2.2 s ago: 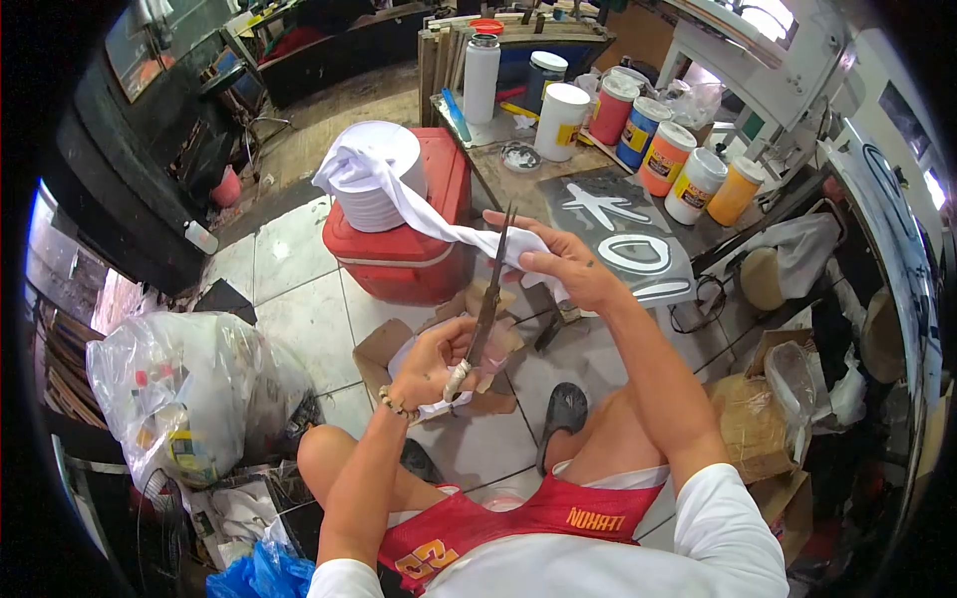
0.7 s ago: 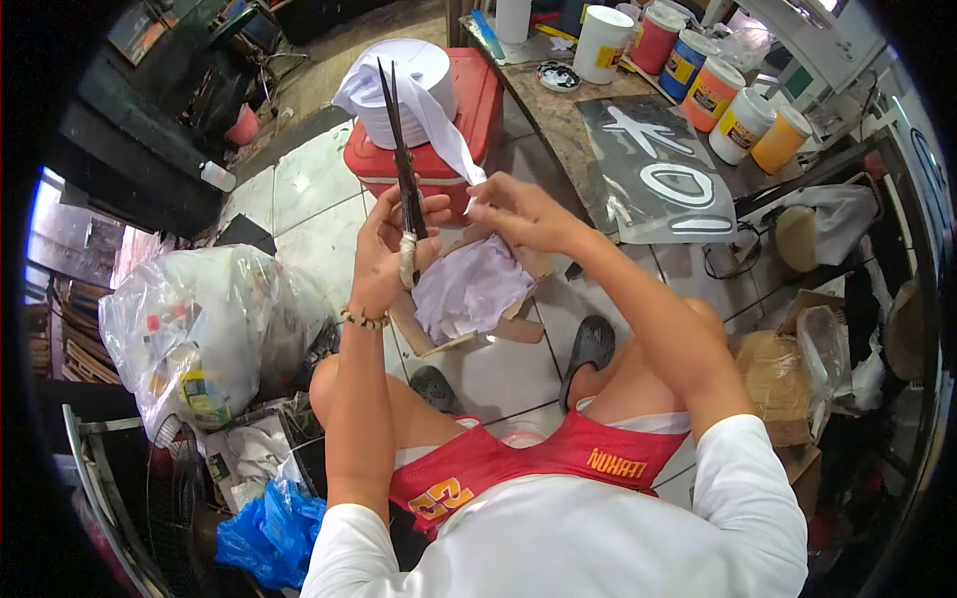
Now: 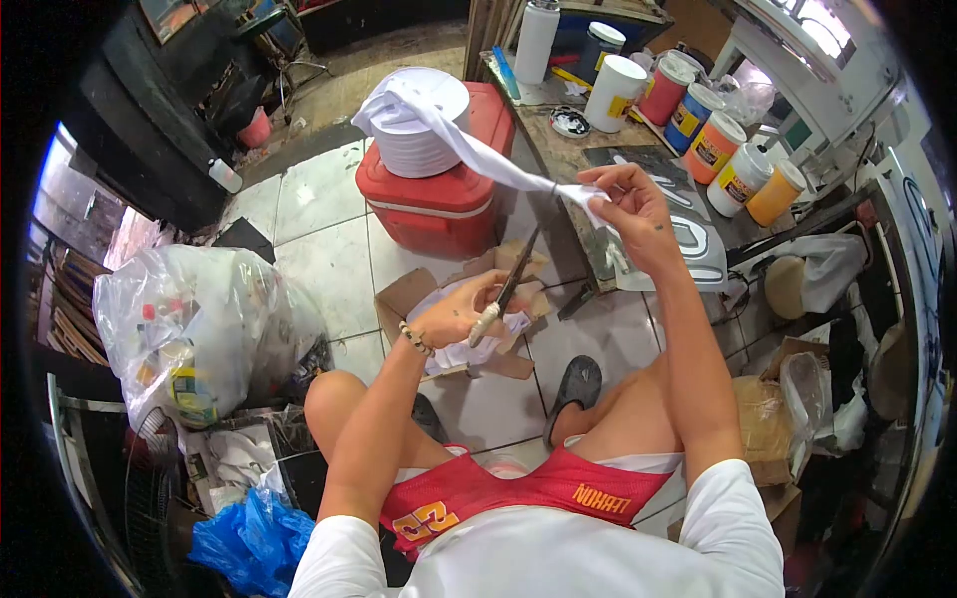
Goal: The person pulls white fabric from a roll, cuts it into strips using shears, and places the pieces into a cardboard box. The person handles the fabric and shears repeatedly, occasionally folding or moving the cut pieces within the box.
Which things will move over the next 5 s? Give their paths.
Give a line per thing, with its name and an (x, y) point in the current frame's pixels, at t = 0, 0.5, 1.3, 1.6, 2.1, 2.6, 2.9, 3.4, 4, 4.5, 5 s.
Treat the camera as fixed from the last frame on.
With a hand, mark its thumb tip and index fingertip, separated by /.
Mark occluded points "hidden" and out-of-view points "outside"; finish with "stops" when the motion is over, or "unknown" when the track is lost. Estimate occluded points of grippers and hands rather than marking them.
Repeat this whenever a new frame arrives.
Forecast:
large metal shears: (507, 289) (502, 276) (525, 268) (526, 266) (521, 266) (444, 216) (419, 215) (517, 289) (516, 269) (530, 270) (532, 263)
long white fabric strip from a roll: (490, 164) (493, 188) (478, 170) (490, 164) (494, 167) (475, 194) (459, 196) (501, 175) (489, 261) stops
left hand: (508, 333)/(519, 280) (503, 322)/(513, 272) (523, 351)/(537, 271) (525, 336)/(531, 284) (529, 320)/(526, 275) (474, 274)/(462, 223) (446, 268)/(436, 218) (518, 338)/(528, 300) (515, 327)/(525, 279) (526, 333)/(544, 282) (532, 333)/(538, 278)
right hand: (596, 195)/(604, 176) (590, 242)/(574, 199) (547, 239)/(540, 235) (561, 216)/(547, 209) (539, 237)/(521, 230) (490, 276)/(488, 255) (493, 237)/(501, 215) (603, 182)/(611, 159) (579, 213)/(563, 201) (570, 207)/(561, 216) (562, 214)/(545, 220)

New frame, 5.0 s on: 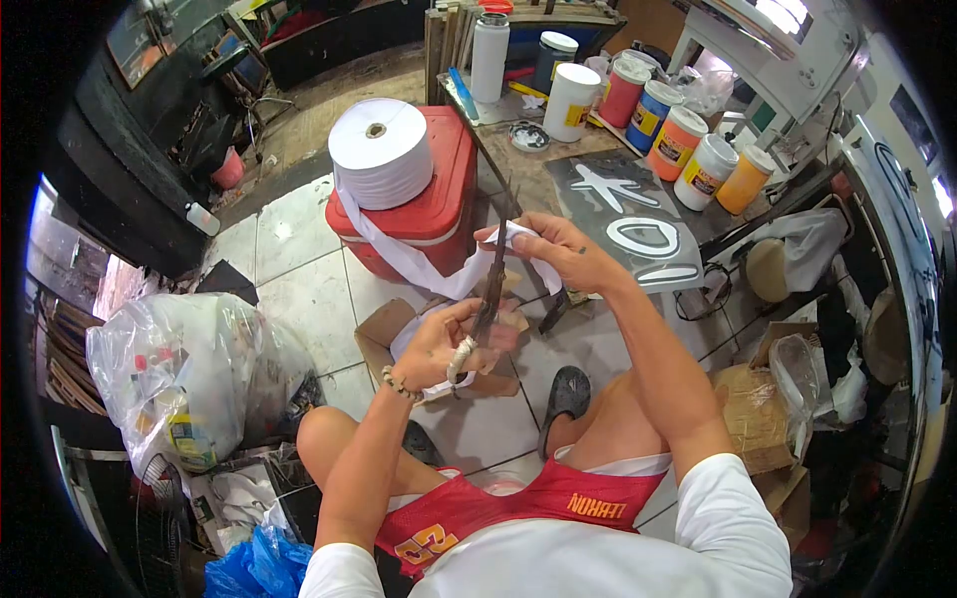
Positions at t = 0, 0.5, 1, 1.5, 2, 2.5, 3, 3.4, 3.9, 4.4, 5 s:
large metal shears: (493, 287) (412, 249) (425, 275) (511, 302) (486, 299) (494, 305) (502, 298) (502, 302) (499, 299) (493, 297) (407, 247)
long white fabric strip from a roll: (449, 284) (383, 248) (398, 272) (457, 276) (456, 269) (462, 273) (456, 272) (452, 272) (443, 273) (442, 274) (387, 245)
left hand: (499, 357)/(503, 301) (445, 316)/(439, 254) (435, 337)/(446, 282) (506, 354)/(526, 318) (495, 355)/(500, 298) (500, 364)/(505, 307) (489, 320)/(512, 311) (504, 364)/(521, 315) (498, 369)/(511, 308) (496, 360)/(509, 311) (439, 316)/(429, 255)
right hand: (515, 236)/(501, 243) (476, 286)/(470, 269) (494, 204)/(499, 206) (553, 218)/(560, 199) (568, 248)/(542, 206) (523, 242)/(515, 243) (529, 240)/(518, 242) (526, 243)/(498, 238) (523, 243)/(498, 241) (513, 246)/(503, 248) (473, 277)/(474, 263)

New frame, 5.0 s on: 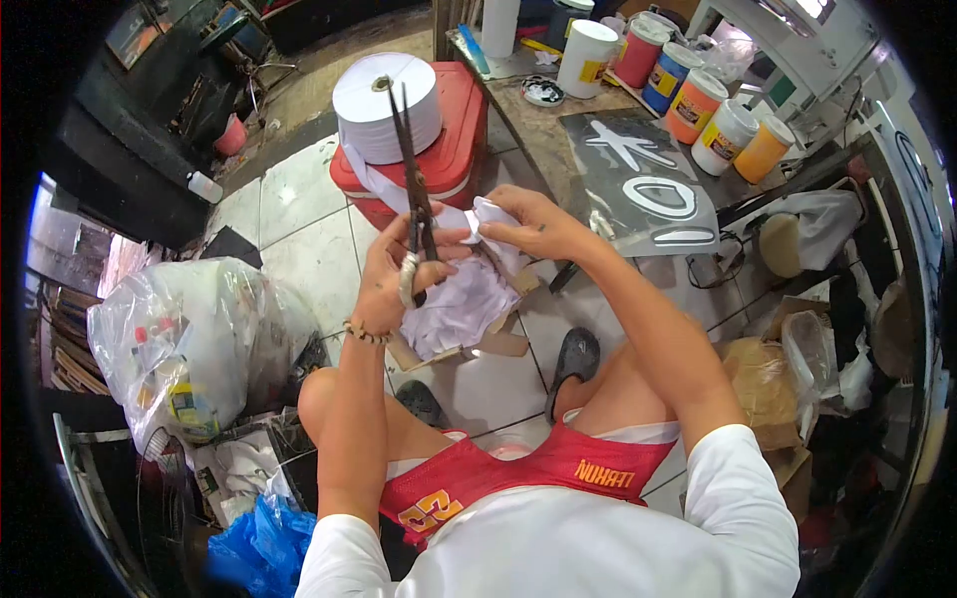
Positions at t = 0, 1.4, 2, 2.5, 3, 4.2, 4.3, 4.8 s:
large metal shears: (414, 194) (494, 245) (510, 252) (516, 247) (515, 241) (480, 236) (452, 216) (376, 203)
long white fabric strip from a roll: (393, 194) (459, 189) (473, 182) (472, 168) (463, 174) (435, 189) (421, 185) (425, 205)
cut white fabric piece: hidden hidden hidden hidden hidden (527, 215) (506, 233) (462, 296)
left hand: (448, 267)/(438, 204) (506, 305)/(512, 246) (512, 317)/(521, 263) (514, 310)/(526, 262) (516, 300)/(529, 254) (501, 301)/(495, 240) (479, 290)/(471, 215) (416, 252)/(391, 189)
right hand: (484, 228)/(485, 214) (582, 191)/(576, 131) (552, 191)/(546, 191) (560, 186)/(550, 185) (547, 182)/(516, 155) (518, 211)/(494, 197) (500, 230)/(479, 217) (454, 268)/(464, 238)

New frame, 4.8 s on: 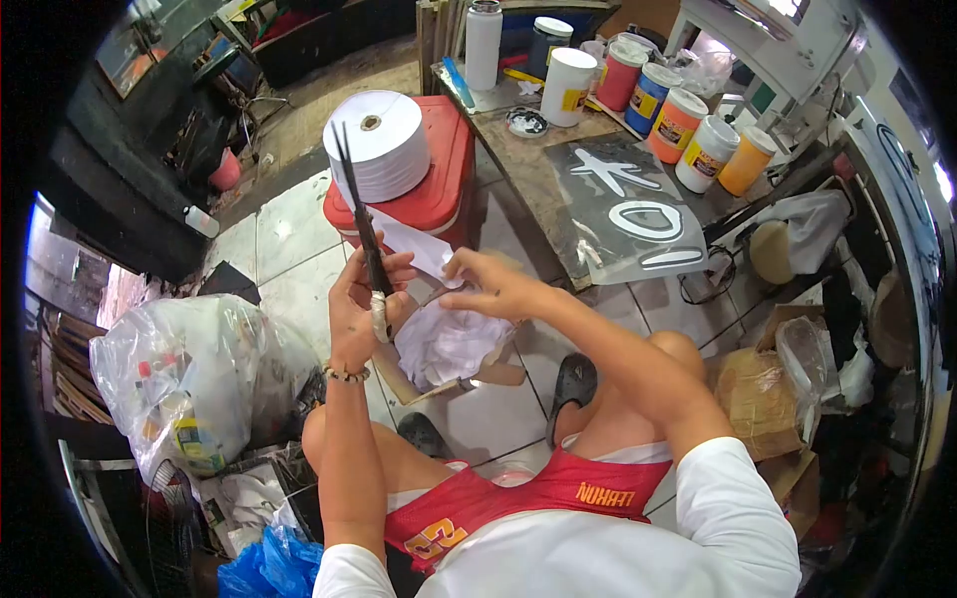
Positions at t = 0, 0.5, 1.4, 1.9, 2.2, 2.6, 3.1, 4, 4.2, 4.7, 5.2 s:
large metal shears: (369, 247) (486, 290) (484, 276) (484, 275) (484, 278) (490, 274) (480, 272) (478, 278) (438, 271) (363, 240) (280, 246)
long white fabric strip from a roll: (416, 247) (457, 192) (457, 196) (456, 207) (457, 203) (453, 200) (414, 207) (418, 206) (418, 211) (407, 240) (368, 240)
cut white fabric piece: hidden hidden hidden hidden hidden hidden hidden (507, 234) (494, 255) (449, 334) hidden
left hand: (409, 293)/(382, 232) (484, 361)/(492, 297) (499, 329)/(497, 276) (495, 329)/(500, 275) (494, 331)/(498, 278) (495, 338)/(502, 283) (487, 347)/(495, 268) (486, 335)/(490, 278) (460, 315)/(454, 259) (402, 280)/(381, 235) (321, 258)/(301, 235)
right hand: (447, 306)/(455, 276) (547, 182)/(559, 159) (565, 177)/(578, 169) (560, 214)/(554, 192) (562, 216)/(541, 189) (523, 220)/(523, 230) (503, 225)/(461, 211) (504, 249)/(480, 241) (495, 270)/(485, 266) (457, 301)/(462, 279) (393, 276)/(410, 274)

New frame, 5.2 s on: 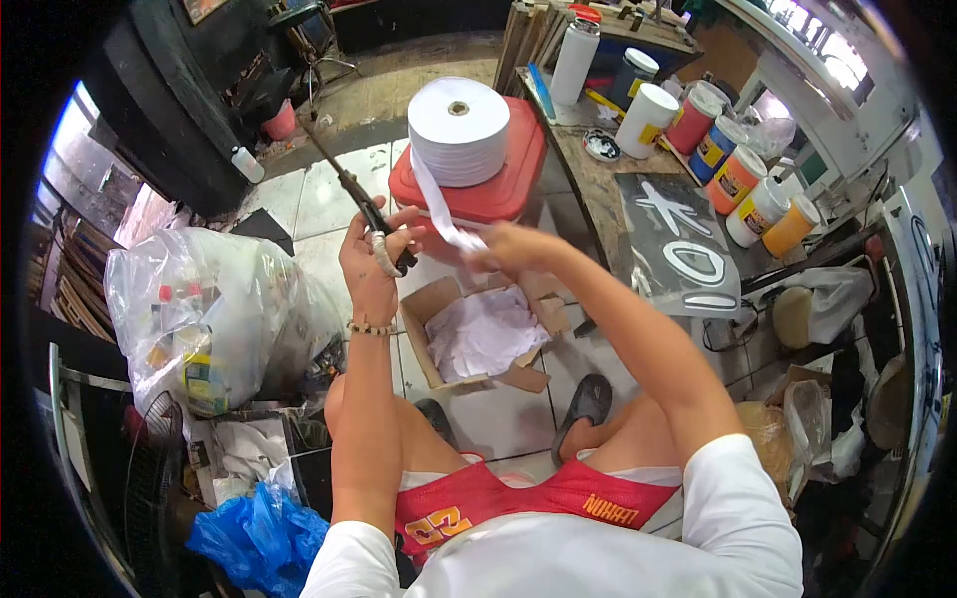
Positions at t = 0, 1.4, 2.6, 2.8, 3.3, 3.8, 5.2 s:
large metal shears: (363, 202) (415, 218) outside outside (295, 61) outside hidden
long white fabric strip from a roll: (444, 220) (582, 274) (697, 211) (690, 217) (507, 318) (563, 196) (619, 103)
left hand: (406, 224)/(386, 197) (413, 186)/(444, 183) outside outside (326, 41)/(333, 45) outside outside

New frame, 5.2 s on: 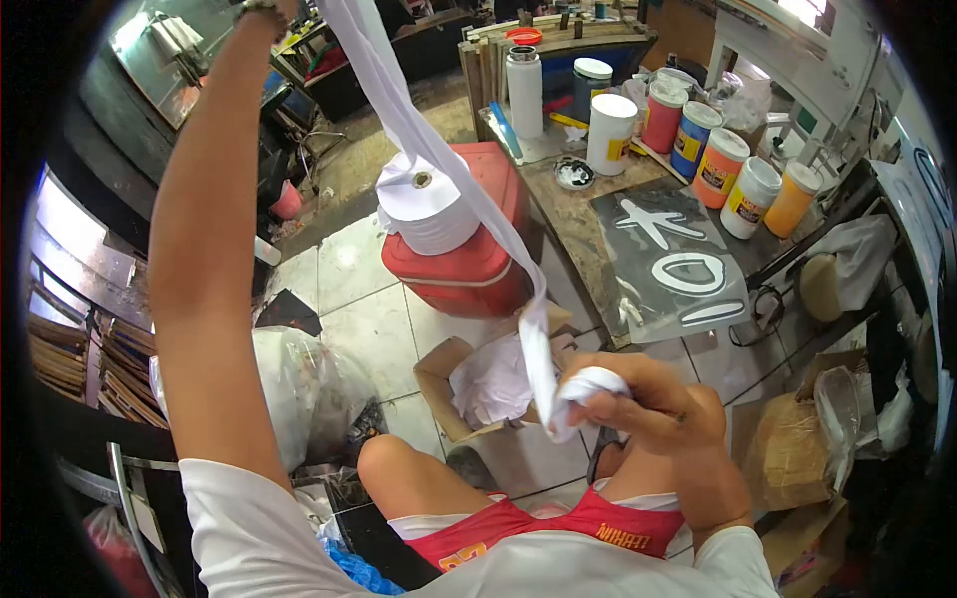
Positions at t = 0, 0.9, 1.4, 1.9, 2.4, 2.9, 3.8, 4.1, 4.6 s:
large metal shears: hidden (363, 133) (353, 116) (366, 125) (440, 301) (491, 352) (529, 379) (535, 376) (526, 370)
long white fabric strip from a roll: (478, 202) (500, 245) (488, 247) (478, 254) (491, 256) (482, 269) stops
left hand: outside (383, 175)/(346, 141) (375, 143)/(352, 128) (391, 160)/(357, 141) (453, 351)/(451, 317) (498, 425)/(508, 362) (536, 432)/(541, 378) (538, 430)/(544, 383) (533, 442)/(542, 370)
right hand: (590, 404)/(562, 411) (505, 369)/(520, 362) (516, 365)/(520, 343) (529, 364)/(541, 354) (532, 334)/(536, 331) (564, 298)/(558, 281) (581, 327)/(572, 304) (565, 322)/(563, 318) (543, 336)/(536, 329)

